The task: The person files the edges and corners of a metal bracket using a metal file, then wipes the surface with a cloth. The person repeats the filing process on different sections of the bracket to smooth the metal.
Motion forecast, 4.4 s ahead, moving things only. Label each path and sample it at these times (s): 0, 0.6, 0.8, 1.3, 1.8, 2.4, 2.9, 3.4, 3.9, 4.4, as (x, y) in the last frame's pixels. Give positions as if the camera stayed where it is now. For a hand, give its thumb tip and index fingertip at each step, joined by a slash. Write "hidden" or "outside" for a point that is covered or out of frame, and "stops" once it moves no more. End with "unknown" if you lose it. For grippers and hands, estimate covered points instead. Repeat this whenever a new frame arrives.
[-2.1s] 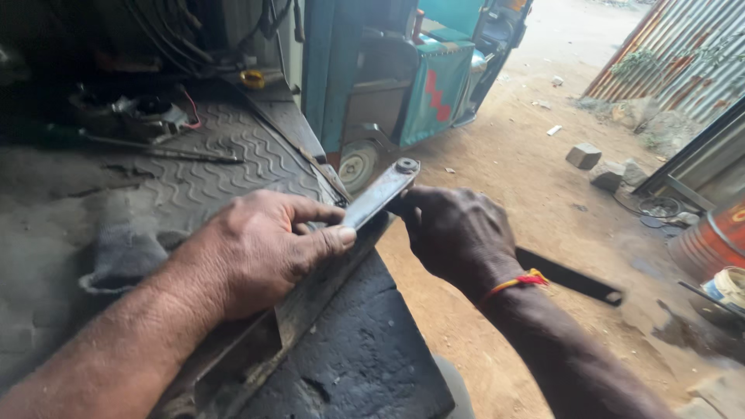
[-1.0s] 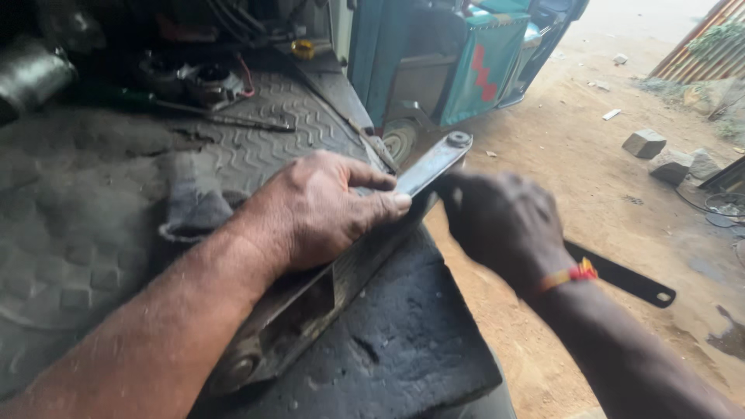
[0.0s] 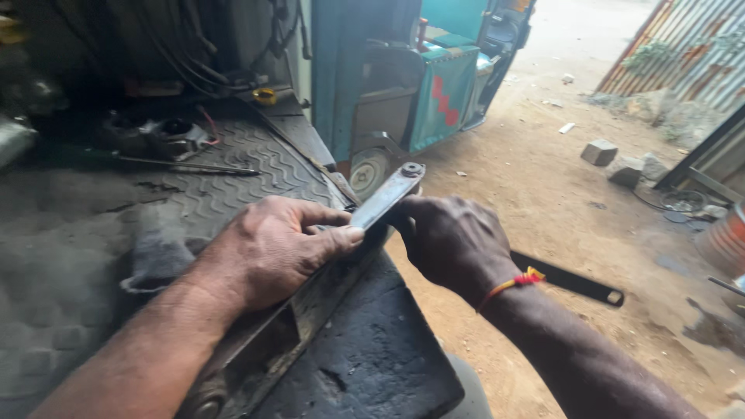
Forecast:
flat hacksaw blade: (520, 262) (558, 314) (538, 280) (498, 344) (497, 327) (493, 369) (488, 352) (495, 332) (498, 313) (502, 298)
long metal bracket: (312, 293) (312, 293) (308, 291) (306, 288) (305, 284) (309, 283) stops
left hand: (355, 239)/(343, 227) (359, 235)/(343, 226) (361, 236)/(343, 225) (357, 234)/(344, 222) (361, 228)/(341, 221) (362, 230)/(340, 220) (359, 224)/(342, 217) (357, 227)/(343, 216) (367, 224)/(344, 213) (366, 233)/(347, 220)
right hand: (397, 220)/(389, 220) (411, 260)/(394, 235) (409, 226)/(395, 216) (364, 298)/(345, 276) (346, 315)/(329, 296) (354, 357)/(318, 313) (350, 346)/(325, 307) (356, 342)/(326, 304) (359, 327)/(333, 297) (366, 319)/(348, 287)

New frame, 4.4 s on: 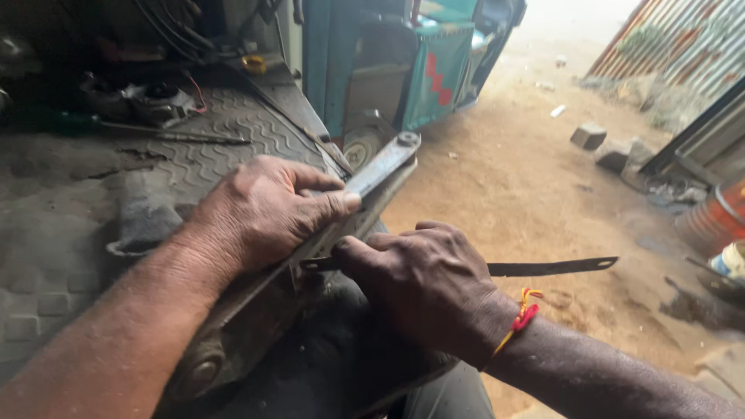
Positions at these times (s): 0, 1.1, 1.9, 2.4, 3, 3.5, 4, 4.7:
flat hacksaw blade: (497, 270) (496, 265) (503, 263) (504, 275) (492, 261) (482, 267) (489, 273) (483, 246)
long metal bracket: (305, 251) (302, 257) (310, 267) (306, 261) (309, 269) (296, 278) (298, 274) (304, 269)
left hand: (362, 203)/(342, 191) (353, 203)/(339, 189) (362, 210)/(347, 197) (344, 207)/(332, 202) (359, 206)/(340, 194) (349, 212)/(331, 200) (344, 215)/(334, 199) (354, 211)/(337, 196)
right hand: (360, 290)/(342, 257) (361, 298)/(336, 265) (362, 309)/(346, 268) (374, 327)/(355, 281) (364, 320)/(327, 275) (361, 288)/(335, 265) (369, 293)/(347, 268) (375, 274)/(353, 271)

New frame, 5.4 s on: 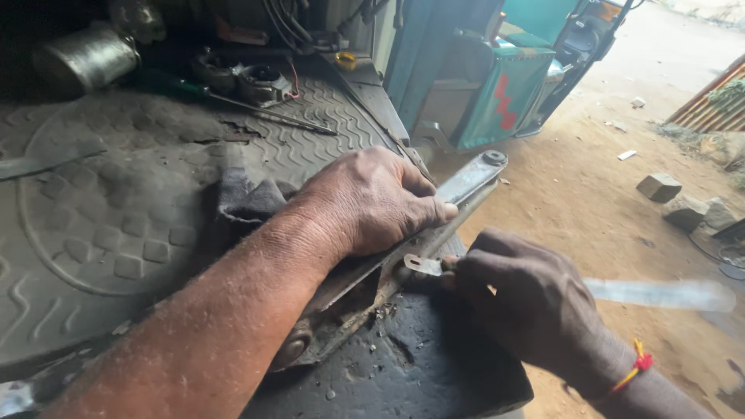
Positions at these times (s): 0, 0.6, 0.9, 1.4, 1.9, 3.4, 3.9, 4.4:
flat hacksaw blade: (595, 290) (605, 273) (607, 269) (606, 262) (600, 280) (561, 230) (564, 229) (570, 238)
long metal bracket: (393, 258) (390, 259) (393, 261) (394, 253) (380, 240) (356, 239) stops
left hand: (456, 215)/(432, 199) (456, 212)/(435, 201) (461, 216)/(439, 205) (458, 215)/(441, 199) (490, 194)/(478, 174) (439, 179)/(434, 157) (439, 174)/(434, 157) (439, 171)/(432, 156)
right hand: (459, 274)/(469, 276) (475, 261)/(480, 261) (479, 244)/(479, 247) (466, 237)/(476, 239) (463, 241)/(464, 239) (429, 228)/(416, 214) (445, 224)/(431, 217) (442, 223)/(438, 217)

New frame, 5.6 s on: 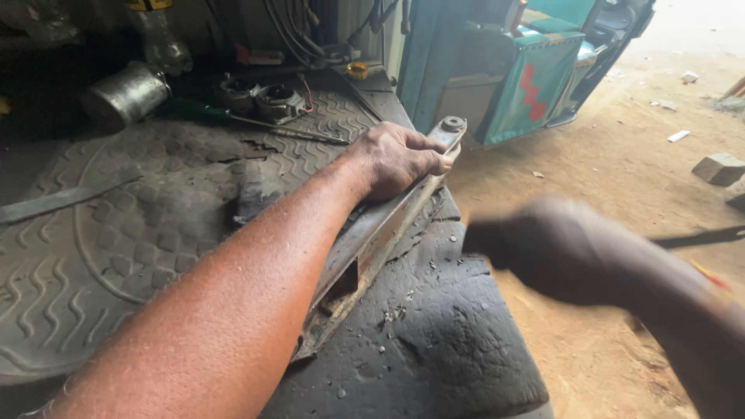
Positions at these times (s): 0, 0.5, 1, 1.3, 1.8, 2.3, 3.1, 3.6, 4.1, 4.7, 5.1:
flat hacksaw blade: (659, 243) (555, 241) (570, 255) (574, 243) (575, 233) (605, 283) (584, 244) (562, 223) (550, 234) (561, 238) (561, 226)
long metal bracket: (372, 235) (360, 234) (388, 232) (375, 238) (374, 236) (375, 238) (366, 239) (357, 226) (361, 227) stops
left hand: (444, 166)/(441, 155) (438, 162)/(435, 148) (458, 161)/(456, 147) (446, 162)/(448, 154) (446, 163)/(443, 156) (448, 156)/(442, 147) (437, 168)/(435, 158) (429, 159)/(427, 158) (427, 156)/(429, 157) stops
right hand: (491, 250)/(473, 248) (444, 199)/(444, 192) (452, 195)/(450, 193) (450, 179)/(470, 187) (447, 165)/(468, 176) (441, 198)/(468, 209) (453, 172)/(468, 164) (437, 174)/(440, 184) (443, 184)/(438, 188) (437, 195)/(424, 194) (445, 175)/(438, 177)

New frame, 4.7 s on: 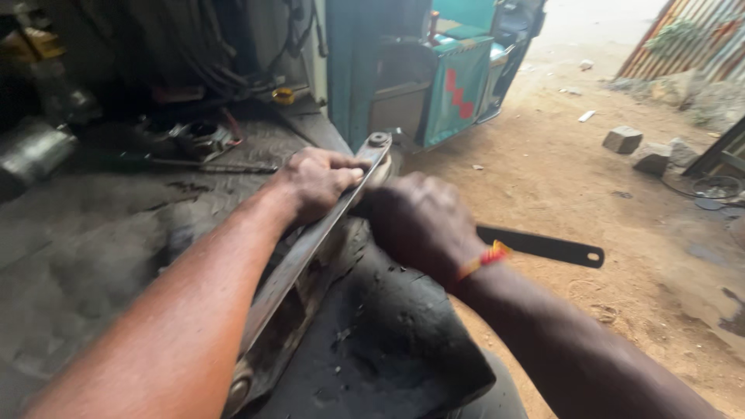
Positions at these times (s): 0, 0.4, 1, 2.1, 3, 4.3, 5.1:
flat hacksaw blade: (487, 235) (486, 224) (499, 235) (481, 301) (484, 304) (502, 331) (505, 211)
right hand: (372, 216)/(360, 216) (377, 195)/(372, 197) (381, 216)/(375, 218) (340, 303)/(331, 291) (347, 290)/(354, 288) (343, 305)/(338, 295) (395, 191)/(380, 174)

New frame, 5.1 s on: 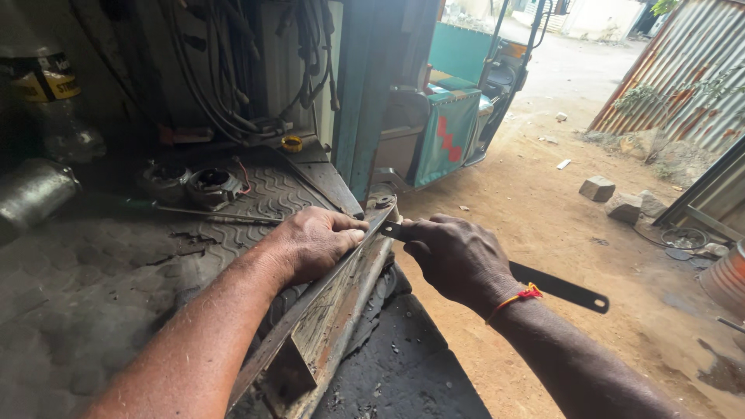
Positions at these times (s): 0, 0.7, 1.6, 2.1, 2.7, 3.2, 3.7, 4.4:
flat hacksaw blade: (519, 274) (517, 290) (523, 330) (527, 297) (524, 248) (496, 247) (500, 250) (486, 360)
long metal bracket: (324, 300) (325, 316) (321, 315) (324, 317) (318, 321) stops
left hand: (363, 236)/(367, 228) (385, 246)/(372, 243) (375, 243)/(366, 242) (378, 241)/(369, 239) (377, 246)/(368, 244) (376, 247)/(367, 241) (379, 245)/(370, 241) (374, 244)/(364, 226)
right hand: (408, 247)/(393, 228) (405, 253)/(399, 246) (393, 310)/(381, 280) (404, 258)/(397, 249) (415, 238)/(400, 231) (404, 243)/(387, 242) (401, 239)/(405, 248) (353, 382)/(322, 358)

